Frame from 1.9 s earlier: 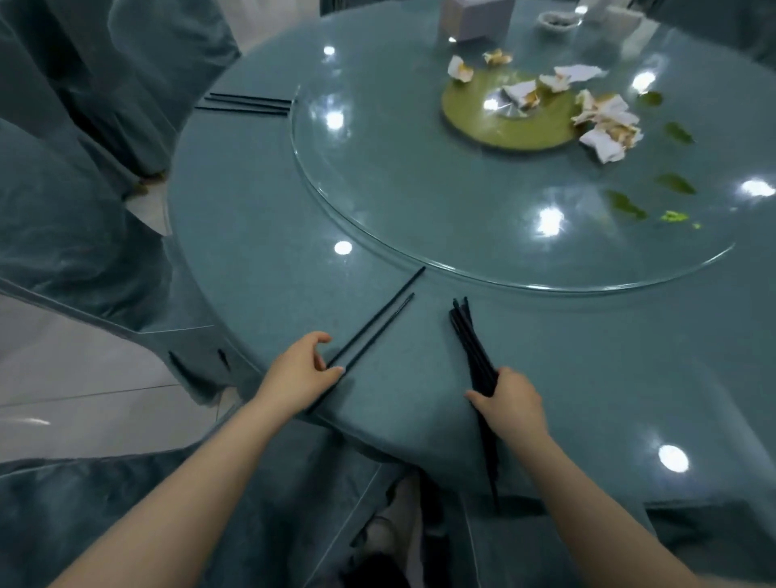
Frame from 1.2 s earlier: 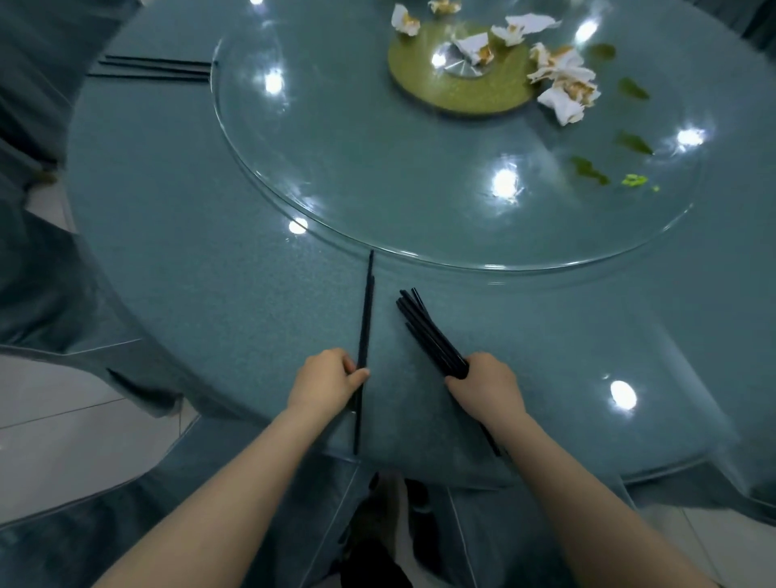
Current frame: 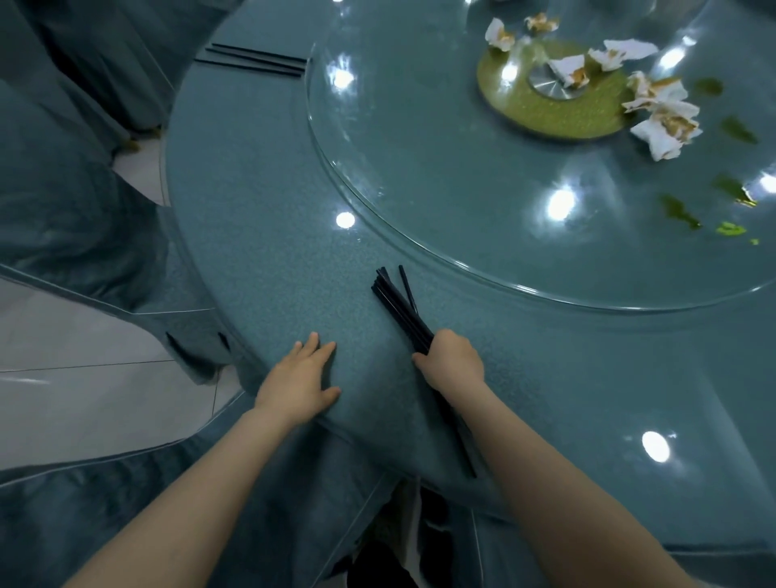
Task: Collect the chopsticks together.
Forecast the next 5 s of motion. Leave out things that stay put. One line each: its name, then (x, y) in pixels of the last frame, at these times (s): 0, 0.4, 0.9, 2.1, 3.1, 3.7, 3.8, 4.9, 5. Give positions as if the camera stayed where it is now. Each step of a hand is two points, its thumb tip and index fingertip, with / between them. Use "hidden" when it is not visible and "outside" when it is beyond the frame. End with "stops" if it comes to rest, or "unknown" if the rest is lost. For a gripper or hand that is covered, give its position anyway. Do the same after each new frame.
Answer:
bundle of black chopsticks: (424, 352) (411, 342) (415, 358) (329, 351) outside outside outside outside outside
left hand: (344, 386)/(330, 333) (314, 402)/(303, 354) (300, 434)/(291, 385) (144, 503)/(114, 446) unknown
right hand: (417, 355)/(432, 357) (422, 356)/(426, 351) (421, 369)/(427, 361) (294, 376)/(328, 386) outside outside outside outside outside

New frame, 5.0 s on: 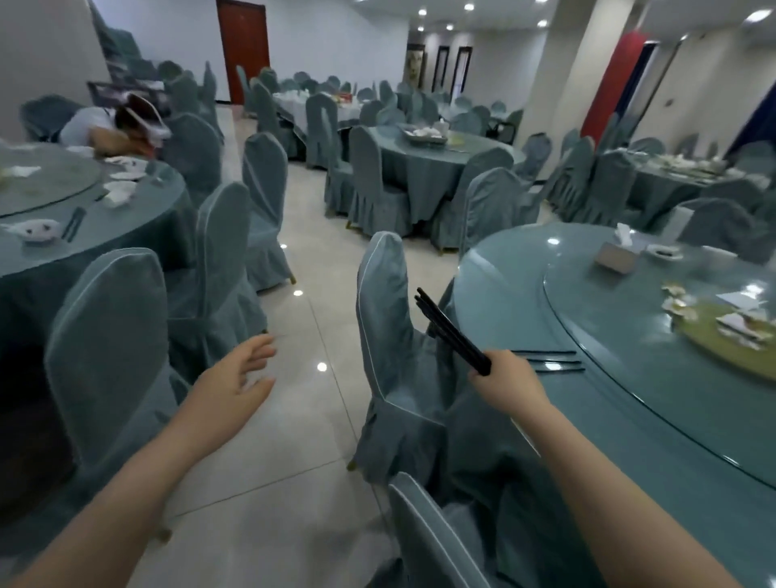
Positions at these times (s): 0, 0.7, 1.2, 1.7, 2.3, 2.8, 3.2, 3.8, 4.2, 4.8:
bundle of black chopsticks: (480, 361) (510, 363) (544, 379) (525, 349) (521, 356) (530, 344) (577, 317) (574, 343) (519, 282) (394, 205)
left hand: (273, 377)/(278, 337) (376, 247)/(388, 229) (442, 254)/(455, 241) (454, 274)/(465, 270) (462, 325)/(480, 317) (464, 318)/(479, 313) (486, 301)/(500, 291) (478, 292)/(492, 279) (448, 243)/(459, 233) (329, 186)/(335, 176)
right hand: (476, 374)/(481, 380) (498, 361)/(498, 364) (537, 367)/(548, 383) (518, 347)/(527, 357) (512, 357)/(515, 362) (525, 350)/(530, 351) (559, 319)/(564, 320) (554, 346)/(557, 345) (509, 291)/(512, 288) (401, 210)/(399, 205)

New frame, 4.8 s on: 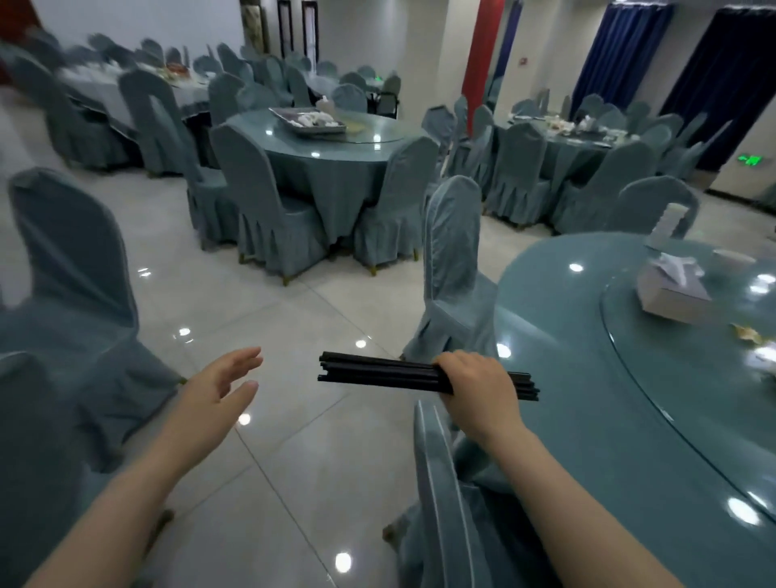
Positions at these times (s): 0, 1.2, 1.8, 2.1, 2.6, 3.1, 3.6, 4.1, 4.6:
bundle of black chopsticks: (428, 377) (376, 224) (450, 183) (473, 170) (500, 159) (559, 183) (577, 208) (596, 241) (640, 269)
left hand: (256, 384)/(265, 349) (277, 196)/(280, 185) (388, 147)/(395, 140) (422, 133)/(428, 127) (468, 119)/(474, 114) (532, 130)/(538, 126) (587, 148)/(593, 146) (625, 175)/(632, 172) (649, 197)/(658, 198)
right hand: (447, 388)/(444, 380) (376, 220)/(372, 218) (442, 180)/(444, 179) (465, 166)/(466, 167) (493, 156)/(492, 152) (551, 176)/(551, 175) (574, 197)/(572, 194) (594, 227)/(595, 227) (634, 251)/(642, 257)

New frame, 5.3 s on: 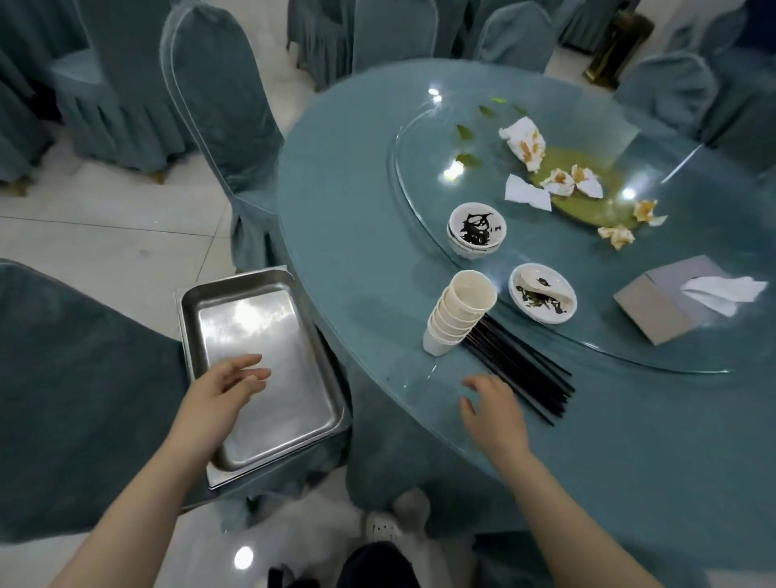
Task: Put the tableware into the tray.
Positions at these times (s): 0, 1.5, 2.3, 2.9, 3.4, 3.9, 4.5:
steel tray: (261, 370) (253, 354) (204, 326) (179, 208) (287, 174) (327, 158) (334, 161)
left hand: (257, 381)/(264, 359) (211, 470)/(221, 455) (147, 416)/(162, 420) (84, 293)/(90, 281) (207, 228)/(209, 212) (255, 197)/(252, 184) (254, 208)/(255, 203)
right hand: (463, 398)/(464, 382) (301, 424)/(297, 435) (252, 399)/(241, 406) (229, 295)/(215, 297) (322, 236)/(312, 235) (348, 213)/(342, 218) (363, 224)/(352, 239)

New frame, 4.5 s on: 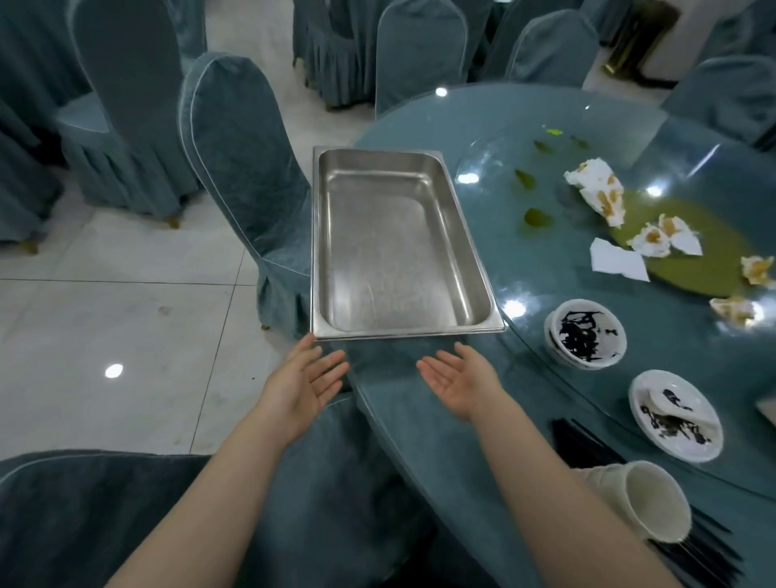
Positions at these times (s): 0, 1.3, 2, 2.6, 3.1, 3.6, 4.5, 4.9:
stack of white cups: (630, 497) (592, 423) (485, 267) (447, 282) (455, 279) stops
stack of white bowls: (584, 335) (584, 335) (584, 335) (584, 335) (584, 335) (581, 329) (407, 279) (418, 271)
left hand: (319, 349)/(317, 332) (413, 439)/(421, 418) (415, 329)/(411, 310) (416, 358)/(414, 318) (411, 368)/(416, 316) (417, 361)/(417, 314) (393, 323)/(366, 302) (391, 321)/(375, 326)
right hand: (449, 345)/(431, 356) (553, 448)/(581, 424) (469, 276)/(483, 255) (444, 280)/(461, 256) (523, 358)/(521, 347) (578, 359)/(570, 348) (422, 293)/(419, 281) (431, 289)/(437, 278)

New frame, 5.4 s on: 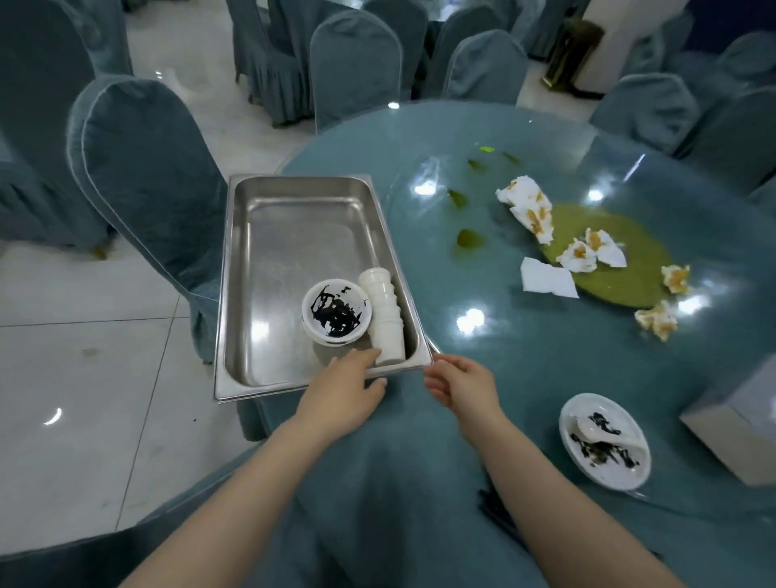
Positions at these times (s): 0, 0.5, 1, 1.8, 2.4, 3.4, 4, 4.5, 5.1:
bundle of black chopsticks: (503, 515) (503, 515) (503, 515) (503, 515) (503, 515) (503, 515) (548, 536) (534, 552) (532, 561)
small white plates with spoon: (604, 441) (604, 441) (594, 432) (470, 331) (350, 240) (348, 256) stops
left hand: (382, 375)/(380, 343) (449, 415)/(449, 380) (444, 421)/(439, 391) (437, 319)/(441, 316) (325, 247)/(320, 236) (341, 251)/(354, 253) (431, 370)/(445, 367) (526, 556)/(545, 494) (536, 562)/(534, 527)
right hand: (434, 366)/(431, 359) (603, 481)/(604, 494) (615, 469)/(626, 463) (505, 347)/(508, 330) (451, 292)/(445, 290) (499, 384)/(496, 376) (549, 571)/(578, 498) (558, 586)/(564, 543) outside/(579, 562)

